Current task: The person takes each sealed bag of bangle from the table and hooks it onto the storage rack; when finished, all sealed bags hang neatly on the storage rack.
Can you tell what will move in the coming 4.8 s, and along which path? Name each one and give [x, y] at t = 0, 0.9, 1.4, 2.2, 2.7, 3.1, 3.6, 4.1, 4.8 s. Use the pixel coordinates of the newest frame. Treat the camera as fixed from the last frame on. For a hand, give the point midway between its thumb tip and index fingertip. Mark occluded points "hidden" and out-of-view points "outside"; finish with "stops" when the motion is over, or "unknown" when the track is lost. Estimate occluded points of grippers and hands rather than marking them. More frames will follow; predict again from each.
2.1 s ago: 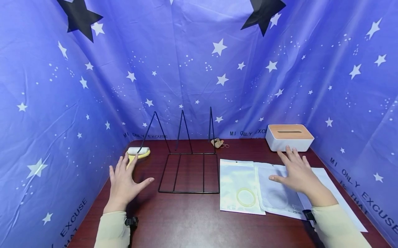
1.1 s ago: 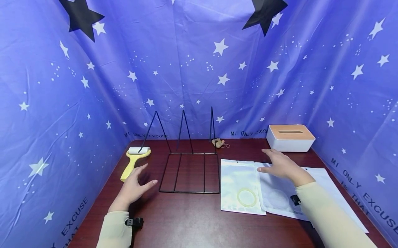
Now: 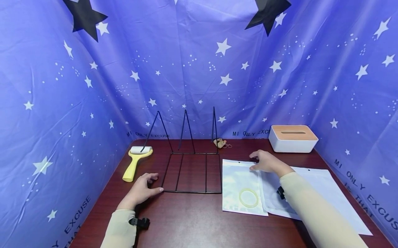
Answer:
sealed bag with yellow bangle: [242, 187] [242, 186] [240, 185] [239, 179] [240, 176] [238, 171] [237, 171] [233, 174] [228, 178]
right hand: [253, 164] [252, 166] [250, 163] [250, 155] [254, 152] [255, 152] [255, 153] [253, 154] [251, 156]

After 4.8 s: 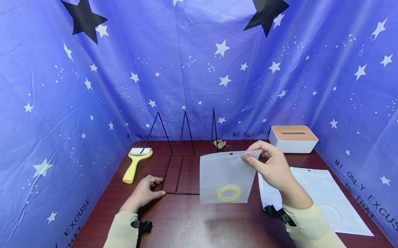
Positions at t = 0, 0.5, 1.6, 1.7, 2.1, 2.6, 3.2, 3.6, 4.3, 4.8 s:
sealed bag with yellow bangle: [227, 178] [221, 178] [205, 177] [204, 178] [198, 177] [186, 174] [175, 173] [171, 172] [164, 173] [159, 176]
left hand: [166, 188] [166, 184] [192, 194] [193, 194] [186, 190] [176, 187] [164, 186] [160, 187] [153, 187] [151, 189]
right hand: [250, 157] [244, 156] [226, 158] [225, 159] [219, 161] [212, 168] [199, 167] [194, 167] [186, 167] [180, 168]

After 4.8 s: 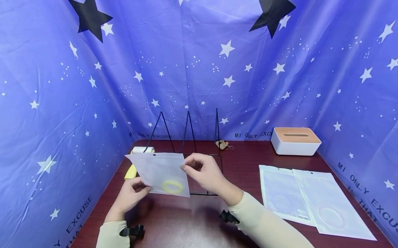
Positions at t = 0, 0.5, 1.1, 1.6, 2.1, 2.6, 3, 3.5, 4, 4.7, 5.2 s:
sealed bag with yellow bangle: [162, 175] [156, 174] [153, 173] [152, 172] [154, 167] [153, 167] [153, 167] [154, 161] [158, 153] [160, 145] [161, 143]
left hand: [153, 188] [150, 186] [143, 183] [141, 182] [142, 177] [141, 176] [140, 178] [141, 171] [145, 164] [148, 155] [149, 152]
right hand: [184, 168] [176, 168] [172, 167] [170, 165] [174, 160] [173, 158] [173, 159] [174, 152] [176, 144] [178, 136] [179, 133]

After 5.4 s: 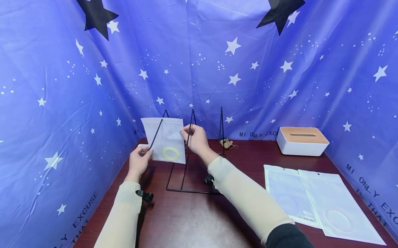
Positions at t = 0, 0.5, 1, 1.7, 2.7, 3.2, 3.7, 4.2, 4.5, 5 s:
left hand: [153, 150] [154, 150] [153, 153] [154, 154] [150, 156] [155, 162] [164, 166] [167, 171] [169, 174] [169, 180]
right hand: [183, 131] [183, 131] [184, 132] [185, 132] [198, 145] [218, 156] [242, 157] [262, 151] [274, 149] [288, 151]

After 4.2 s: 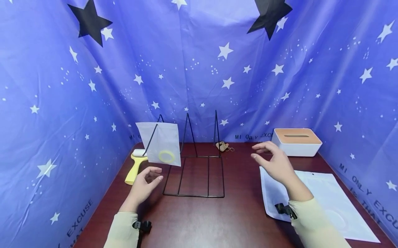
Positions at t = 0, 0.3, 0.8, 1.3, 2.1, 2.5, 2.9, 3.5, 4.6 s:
left hand: [163, 175] [165, 178] [165, 184] [166, 186] [168, 190] stops
right hand: [256, 152] [268, 150] [281, 152] [289, 153] [292, 158] [293, 158] [295, 163] [290, 168] [291, 172]

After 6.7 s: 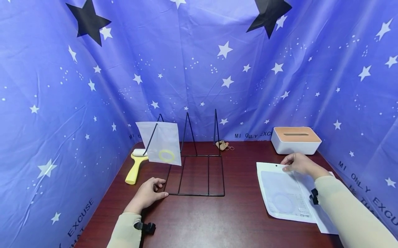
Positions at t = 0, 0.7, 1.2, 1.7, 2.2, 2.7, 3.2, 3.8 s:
sealed bag with pale bangle and label: [283, 191] [277, 188] [271, 185] [264, 181] [260, 176] [258, 168] [256, 171] [244, 176]
right hand: [286, 170] [276, 161] [273, 158] [271, 153] [274, 153] [280, 150] [282, 153] [267, 157]

